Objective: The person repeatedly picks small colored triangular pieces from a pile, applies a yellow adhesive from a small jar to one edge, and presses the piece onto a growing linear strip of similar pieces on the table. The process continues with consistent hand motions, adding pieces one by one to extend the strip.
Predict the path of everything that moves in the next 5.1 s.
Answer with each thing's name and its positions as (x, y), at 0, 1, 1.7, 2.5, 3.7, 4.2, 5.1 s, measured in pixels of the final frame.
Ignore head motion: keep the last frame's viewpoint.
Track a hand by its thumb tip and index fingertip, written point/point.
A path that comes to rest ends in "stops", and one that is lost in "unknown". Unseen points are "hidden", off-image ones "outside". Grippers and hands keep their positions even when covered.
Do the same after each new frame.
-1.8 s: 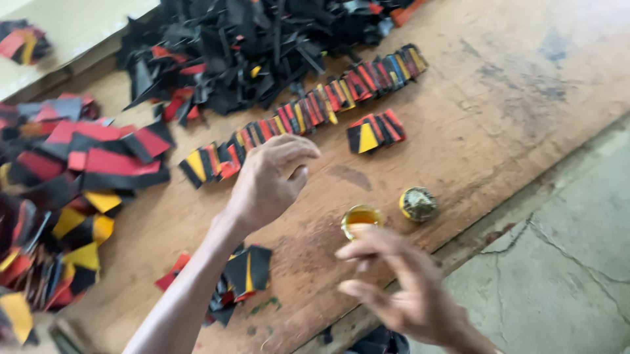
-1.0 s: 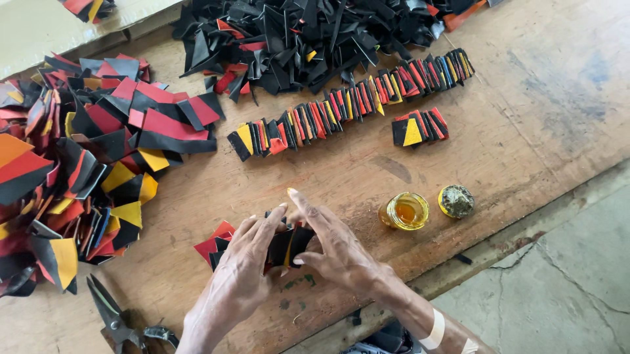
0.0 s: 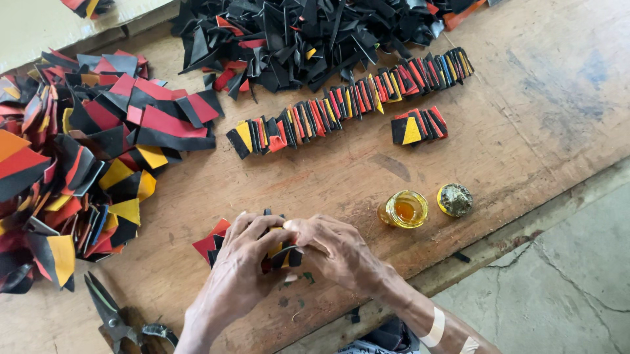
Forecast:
black leather piece: (294, 257) (342, 228) (359, 236) (384, 230) (405, 235) (415, 138) (405, 135)
black and yellow wedge piece: (280, 257) (324, 238) (324, 238) (324, 238) (324, 238) (324, 238) (334, 237)
left hand: (291, 278)/(291, 234) (311, 256)/(310, 225) (351, 243)/(352, 216) (373, 232)/(376, 206) (402, 237)/(399, 199) (409, 150)/(420, 145) (349, 222)/(337, 200)
right hand: (299, 251)/(298, 239) (379, 237)/(363, 204) (427, 246)/(412, 207) (405, 286)/(409, 207) (422, 206)/(461, 148) (521, 212)/(601, 161) (503, 236)/(553, 183)

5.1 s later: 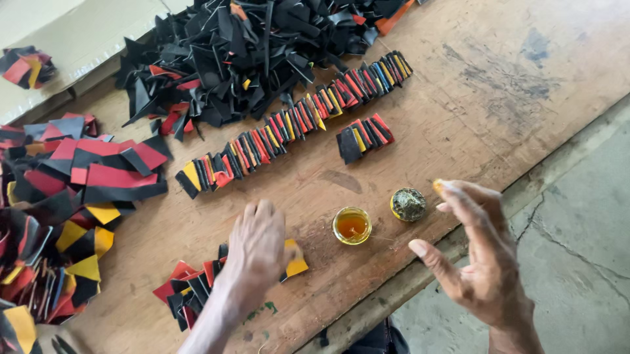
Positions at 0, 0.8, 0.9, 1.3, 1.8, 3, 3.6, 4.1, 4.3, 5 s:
black and yellow wedge piece: (293, 260) (285, 255) (285, 252) (284, 242) (303, 219) (347, 148) (342, 150) stops
red and black leather piece: hidden hidden hidden hidden hidden (248, 284) (248, 284) (248, 284) (242, 281) (275, 268)
yellow and dark grey leather piece: (229, 280) (229, 280) (229, 280) (229, 280) (229, 280) (229, 280) (229, 280) (229, 280) (229, 280) (257, 273)
left hand: (295, 245)/(280, 226) (275, 248)/(278, 224) (276, 247)/(279, 223) (274, 239)/(274, 216) (292, 214)/(289, 194) (340, 174)/(349, 162) (228, 288)/(222, 244) (223, 317)/(212, 263) (223, 317)/(212, 263) (225, 316)/(214, 268)
right hand: (414, 243)/(443, 187) (314, 295)/(301, 240) (310, 293)/(296, 244) (302, 296)/(287, 244) (327, 292)/(320, 236) (414, 233)/(421, 197) (257, 297)/(255, 232) (239, 292)/(221, 231) (238, 291)/(215, 234) (266, 262)/(248, 222)

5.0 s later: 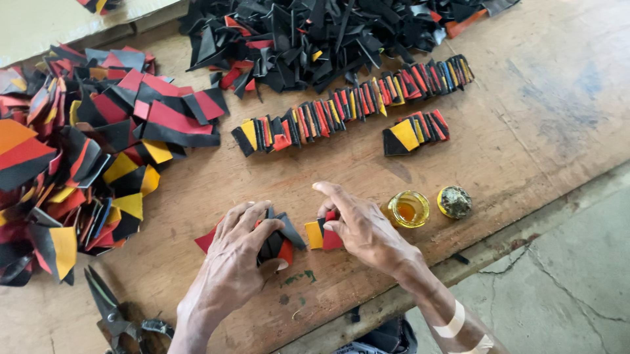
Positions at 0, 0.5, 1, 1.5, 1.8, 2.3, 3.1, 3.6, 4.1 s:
red and black leather piece: (332, 234) (329, 231) (347, 225) (371, 227) (372, 237) (374, 233) (395, 207) (416, 134) (420, 129)
left hand: (286, 268)/(282, 221) (326, 244)/(315, 213) (340, 237)/(343, 209) (363, 230)/(363, 212) (364, 237)/(366, 216) (365, 229)/(368, 210) (387, 213)/(388, 197) (404, 151)/(417, 139) (408, 147)/(419, 139)
right hand: (327, 226)/(318, 184) (422, 246)/(413, 208) (429, 239)/(422, 204) (429, 308)/(441, 231) (394, 302)/(397, 214) (388, 287)/(404, 216) (462, 197)/(499, 147) (498, 207)/(554, 158) (480, 224)/(497, 176)

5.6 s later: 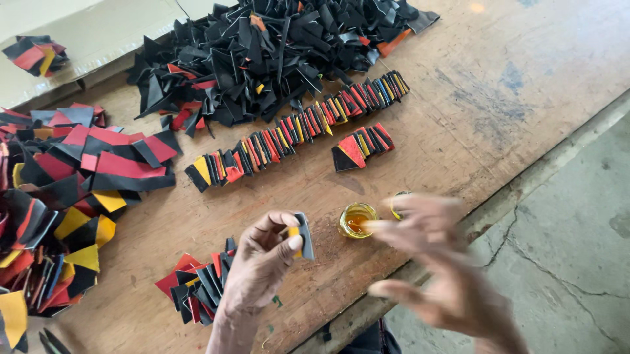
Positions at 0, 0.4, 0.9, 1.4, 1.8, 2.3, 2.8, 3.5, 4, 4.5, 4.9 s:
yellow and dark grey leather piece: (300, 237) (307, 243) (300, 229) (312, 242) (327, 179) (350, 158) (340, 162) stops
black tapered leather piece: hidden hidden hidden hidden hidden hidden hidden (227, 260) (240, 259) (272, 258) (272, 258)
left hand: (295, 240)/(292, 226) (299, 246)/(301, 230) (291, 234)/(292, 215) (307, 238)/(309, 217) (321, 191)/(323, 186) (347, 164)/(351, 156) (308, 174)/(325, 166) (221, 297)/(204, 241) (217, 296)/(213, 259) (248, 270)/(245, 255) (275, 271)/(265, 244)
right hand: (379, 288)/(377, 231) (331, 300)/(320, 235) (327, 324)/(303, 292) (334, 257)/(324, 220) (414, 207)/(437, 158) (437, 214)/(463, 166) (403, 246)/(427, 199) (240, 267)/(214, 217) (247, 259)/(230, 220) (330, 245)/(306, 218) (349, 263)/(342, 225)

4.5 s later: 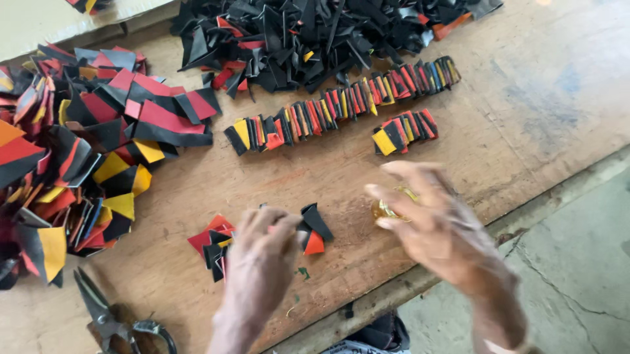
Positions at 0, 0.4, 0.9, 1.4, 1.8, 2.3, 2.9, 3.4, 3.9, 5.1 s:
black tapered leather piece: (317, 221) (317, 221) (317, 221) (351, 229) (358, 230) (336, 233) (338, 223) (349, 239) (346, 240) (375, 221)
left hand: (300, 238)/(298, 223) (320, 242)/(314, 214) (314, 231)/(312, 219) (338, 242)/(341, 216) (359, 232)/(350, 218) (321, 220)/(318, 217) (331, 218)/(324, 209) (345, 233)/(360, 227) (341, 231)/(356, 229) (358, 220)/(363, 194)
right hand: (389, 223)/(369, 193) (402, 243)/(397, 204) (435, 250)/(429, 214) (450, 239)/(447, 203) (441, 254)/(435, 219) (453, 244)/(450, 213) (413, 277)/(427, 217) (430, 267)/(455, 201) (437, 259)/(465, 193) (382, 276)/(393, 199)

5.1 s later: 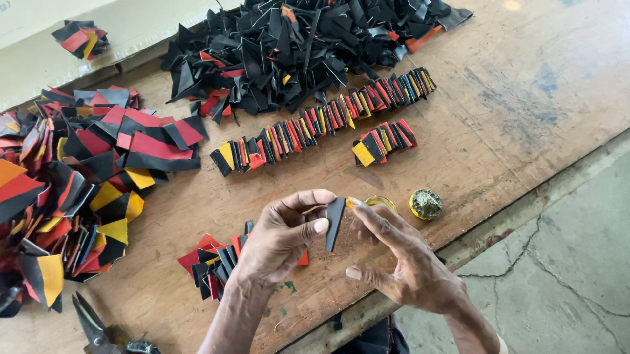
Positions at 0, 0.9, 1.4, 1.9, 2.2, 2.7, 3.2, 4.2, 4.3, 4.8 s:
black tapered leather piece: (335, 222) (332, 213) (344, 214) (376, 146) (371, 146) stops
black and orange leather piece: (303, 258) (303, 258) (303, 258) (303, 258) (303, 258) (303, 258) (295, 246) (327, 241) (330, 243) (330, 236)
left hand: (322, 223)/(329, 199) (322, 216)/(325, 190) (337, 220)/(335, 194) (363, 162)/(371, 149) (364, 159)/(372, 151) (298, 203)/(297, 190) (298, 252)/(282, 230) (321, 242)/(323, 218) (324, 244)/(327, 218) (324, 236)/(327, 211)
right hand: (349, 277)/(354, 202) (352, 286)/(343, 237) (395, 212)/(417, 158) (446, 216)/(477, 168) (424, 242)/(424, 195) (372, 245)/(373, 212) (399, 253)/(394, 218) (357, 302)/(354, 221) (356, 302)/(353, 223) (349, 309)/(342, 241)

